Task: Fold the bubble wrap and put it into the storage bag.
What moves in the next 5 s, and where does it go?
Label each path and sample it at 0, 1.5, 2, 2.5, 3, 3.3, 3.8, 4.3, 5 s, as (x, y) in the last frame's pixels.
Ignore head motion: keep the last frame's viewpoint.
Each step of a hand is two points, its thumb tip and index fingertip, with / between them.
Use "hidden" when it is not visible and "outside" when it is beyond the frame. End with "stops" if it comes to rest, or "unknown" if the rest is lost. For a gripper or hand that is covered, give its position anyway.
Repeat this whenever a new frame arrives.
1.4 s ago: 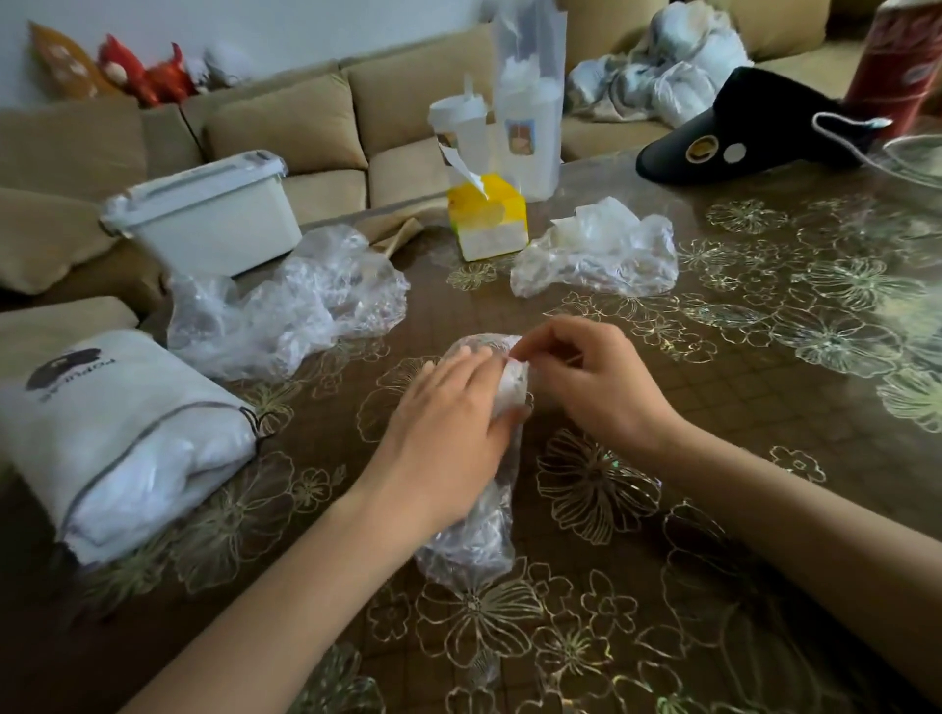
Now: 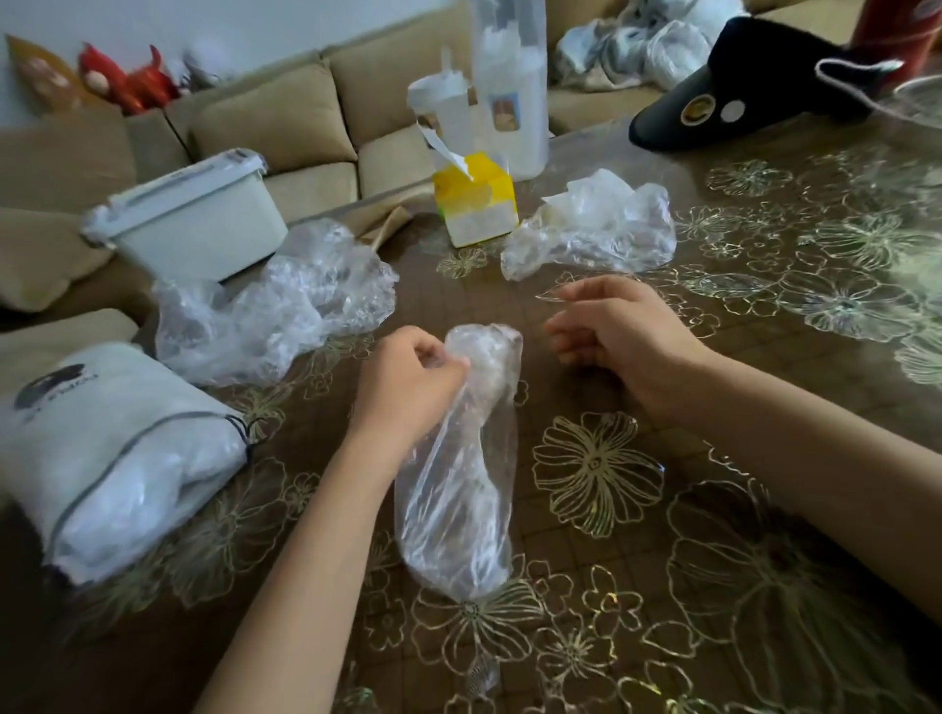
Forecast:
clear plastic cover: (461, 464) (541, 436) (547, 437) (531, 421) (522, 402) (522, 395) (508, 380) (509, 364) (505, 365)
left hand: (463, 351)/(452, 359) (474, 364)/(490, 353) (512, 366)/(505, 355) (505, 359)/(490, 334) (473, 363)/(488, 348) (458, 300)/(537, 347) (504, 358)/(491, 339) (497, 340)/(498, 321) (456, 291)/(523, 334)
right hand: (548, 316)/(550, 297) (527, 355)/(524, 350) (537, 330)/(514, 327) (515, 369)/(507, 358) (521, 350)/(523, 333) (529, 352)/(534, 349) (509, 308)/(501, 328) (520, 346)/(518, 330) (540, 341)/(537, 345)

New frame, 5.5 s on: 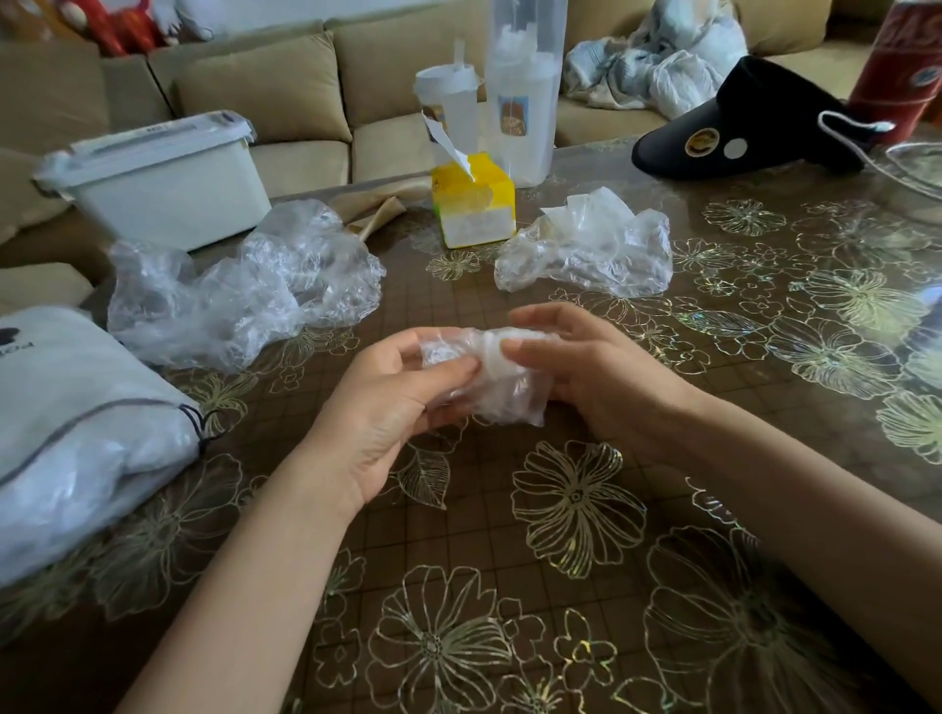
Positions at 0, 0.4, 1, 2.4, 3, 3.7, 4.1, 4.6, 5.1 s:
clear plastic cover: (493, 375) (487, 368) (479, 374) (218, 471) hidden hidden hidden hidden hidden
clear plastic cover: (587, 249) (587, 249) (587, 249) (587, 249) (587, 249) (587, 249) (587, 249) (587, 249) (391, 387)
white drawstring storage bag with bear logo: (66, 427) (66, 427) (66, 427) (66, 427) outside (35, 413) (38, 439) stops
left hand: (479, 363)/(478, 336) (488, 365)/(480, 341) (437, 327)/(477, 355) (49, 470)/(17, 397) outside (0, 521)/outside (336, 428)/(339, 378) (388, 379)/(396, 350) (309, 368)/(332, 349)
right hand: (498, 350)/(500, 328) (505, 369)/(499, 338) (534, 376)/(528, 387) (246, 449)/(240, 451) outside/(18, 326) (81, 463)/(129, 403) (518, 366)/(528, 302) (532, 316)/(541, 279) (352, 413)/(329, 402)

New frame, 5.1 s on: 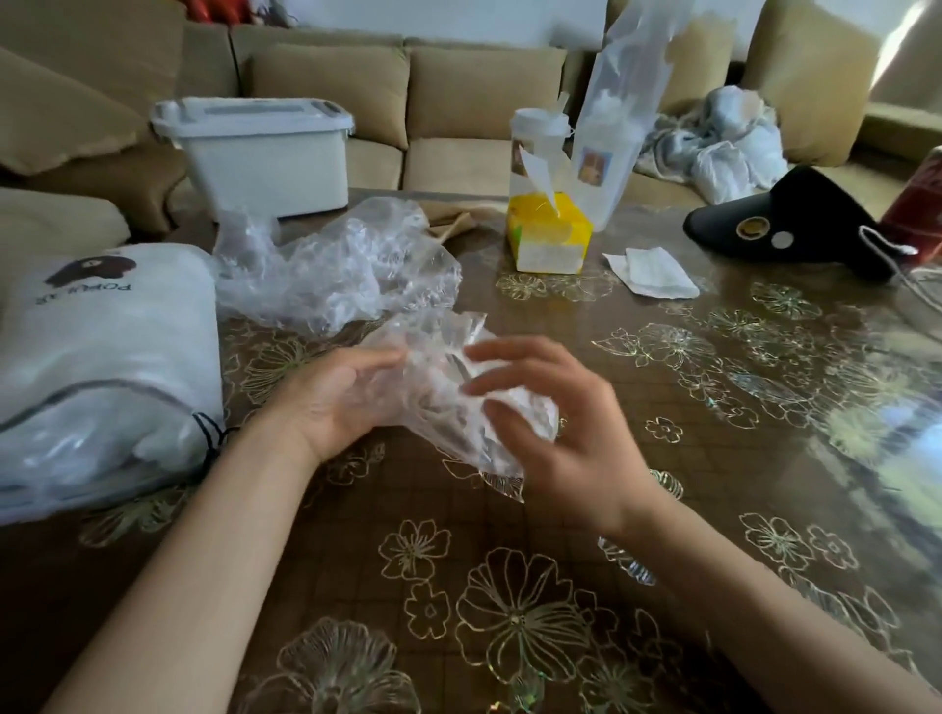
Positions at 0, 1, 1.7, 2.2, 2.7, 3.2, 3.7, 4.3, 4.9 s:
clear plastic cover: (453, 386) (502, 342) (507, 468) (517, 463) (530, 405) (521, 417) (510, 429) (509, 415) (500, 376)
left hand: (409, 352)/(419, 339) (429, 321)/(435, 304) (522, 409)/(503, 355) (473, 389)/(465, 397) (507, 393)/(489, 372) (471, 361)/(477, 383) (485, 356)/(499, 311) (510, 395)/(490, 374) (459, 378)/(471, 379)
right hand: (483, 397)/(457, 384) (600, 323)/(599, 321) (519, 392)/(510, 349) (591, 358)/(601, 338) (580, 349)/(559, 367) (555, 365)/(553, 370) (540, 362)/(530, 326) (531, 389)/(538, 357) (526, 453)/(526, 373)

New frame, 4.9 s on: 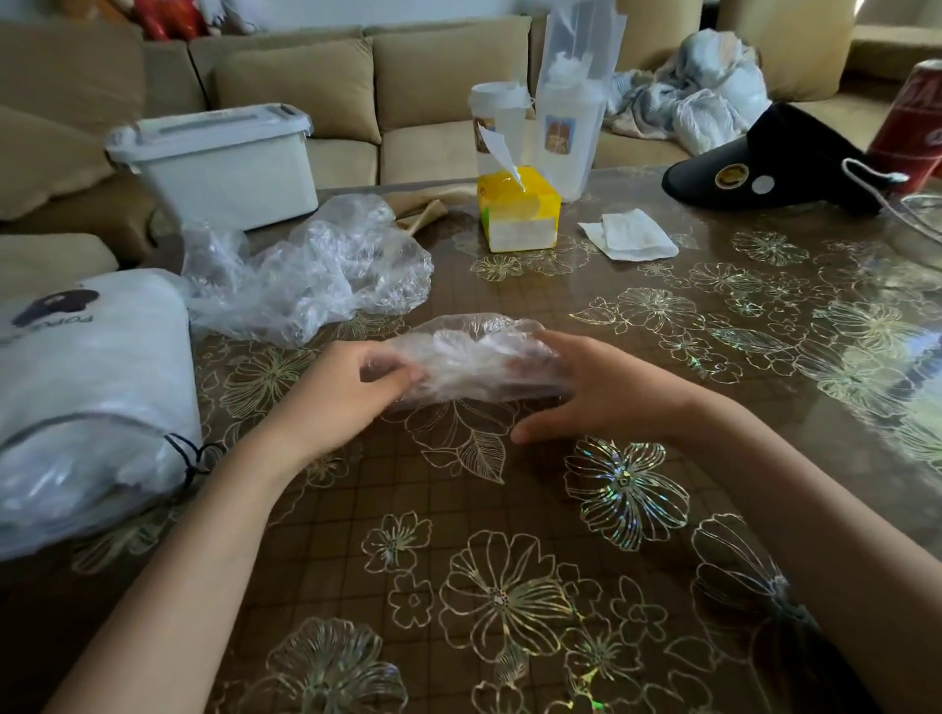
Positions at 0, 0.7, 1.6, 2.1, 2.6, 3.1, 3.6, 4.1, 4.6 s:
clear plastic cover: (471, 361) (473, 368) (471, 355) (483, 398) (466, 389) (466, 367) (521, 494) (472, 414) (476, 427)
left hand: (429, 368)/(441, 367) (417, 335)/(415, 379) (385, 331)/(388, 333) (487, 369)/(484, 312) (442, 358)/(433, 333) (422, 337)/(406, 303) (478, 396)/(482, 348) (457, 367)/(460, 357) (467, 340)/(494, 379)
right hand: (503, 435)/(500, 354) (500, 345)/(536, 390) (536, 311)/(555, 315) (477, 367)/(468, 326) (468, 416)/(489, 348) (535, 308)/(535, 296) (480, 419)/(480, 432) (499, 365)/(478, 355) (534, 378)/(489, 380)

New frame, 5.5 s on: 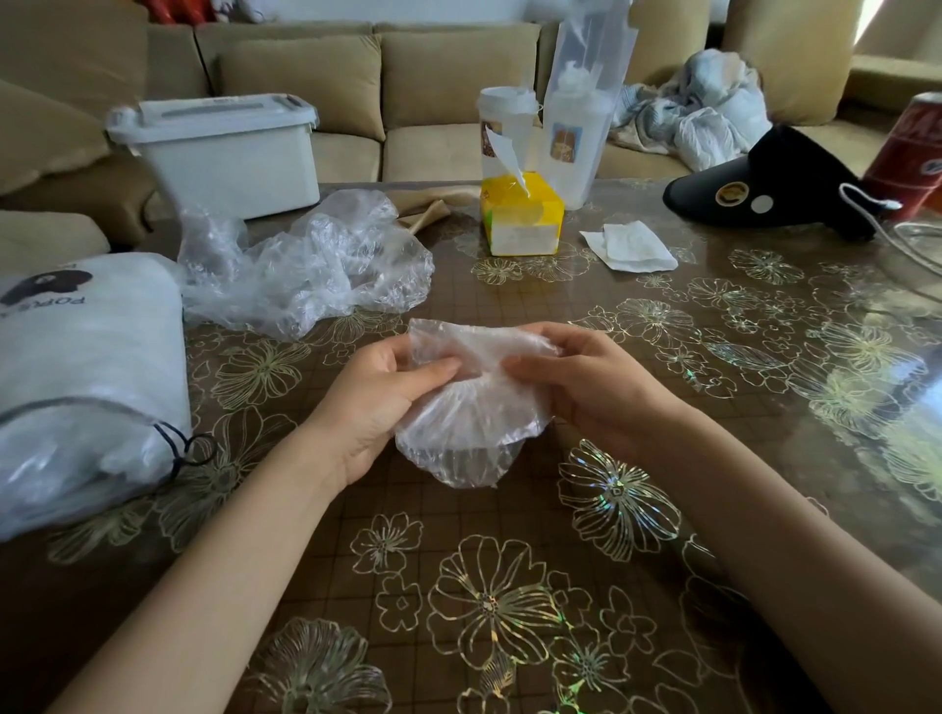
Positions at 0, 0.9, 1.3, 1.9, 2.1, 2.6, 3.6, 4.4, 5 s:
clear plastic cover: (474, 397) (461, 394) (475, 400) (479, 395) (476, 392) (483, 376) (484, 401) (124, 614) (85, 517)
left hand: (463, 368)/(466, 351) (456, 362)/(456, 352) (474, 359)/(475, 349) (474, 368)/(473, 355) (465, 382)/(462, 359) (460, 368)/(490, 366) (465, 416)/(472, 374) (39, 622)/(39, 575) outside
right hand: (503, 369)/(491, 351) (532, 401)/(500, 378) (500, 351)/(478, 369) (490, 372)/(492, 374) (495, 389)/(497, 364) (513, 371)/(516, 368) (500, 408)/(482, 383) (132, 623)/(146, 584) (81, 509)/(120, 490)

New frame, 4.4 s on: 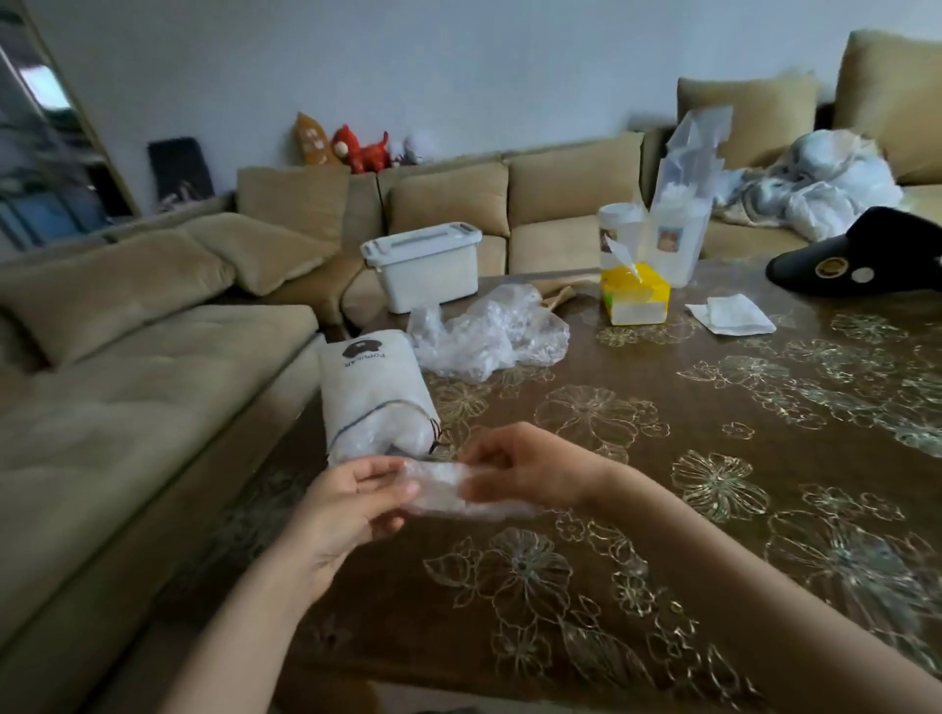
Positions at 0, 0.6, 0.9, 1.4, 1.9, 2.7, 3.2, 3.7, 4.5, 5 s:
clear plastic cover: (449, 490) (407, 458) (378, 429) hidden hidden hidden hidden hidden hidden hidden
clear plastic cover: (478, 340) (478, 340) (478, 340) (478, 340) (478, 340) (478, 340) (595, 425) (619, 441) (652, 451) (634, 403)
clear plastic cover: (430, 337) (430, 337) (430, 337) (430, 337) (430, 337) (430, 337) (498, 398) (574, 379) stops
white drawstring storage bag with bear logo: (377, 395) (377, 395) (369, 385) (352, 390) (364, 395) (358, 406) stops
left hand: (416, 488)/(415, 468) (356, 462)/(366, 428) (348, 441)/(350, 413) (356, 451)/(364, 428) (401, 458)/(403, 432) (494, 446)/(478, 416) (577, 459)/(574, 400) (603, 418)/(587, 428) (628, 365)/(635, 378) (587, 336)/(591, 343)
right hand: (458, 490)/(456, 479) (410, 452)/(419, 448) (373, 429)/(383, 421) (420, 407)/(425, 393) (454, 415)/(449, 399) (490, 400)/(478, 393) (689, 404)/(665, 380) (671, 405)/(674, 403) (678, 389)/(661, 365) (693, 378)/(694, 369)

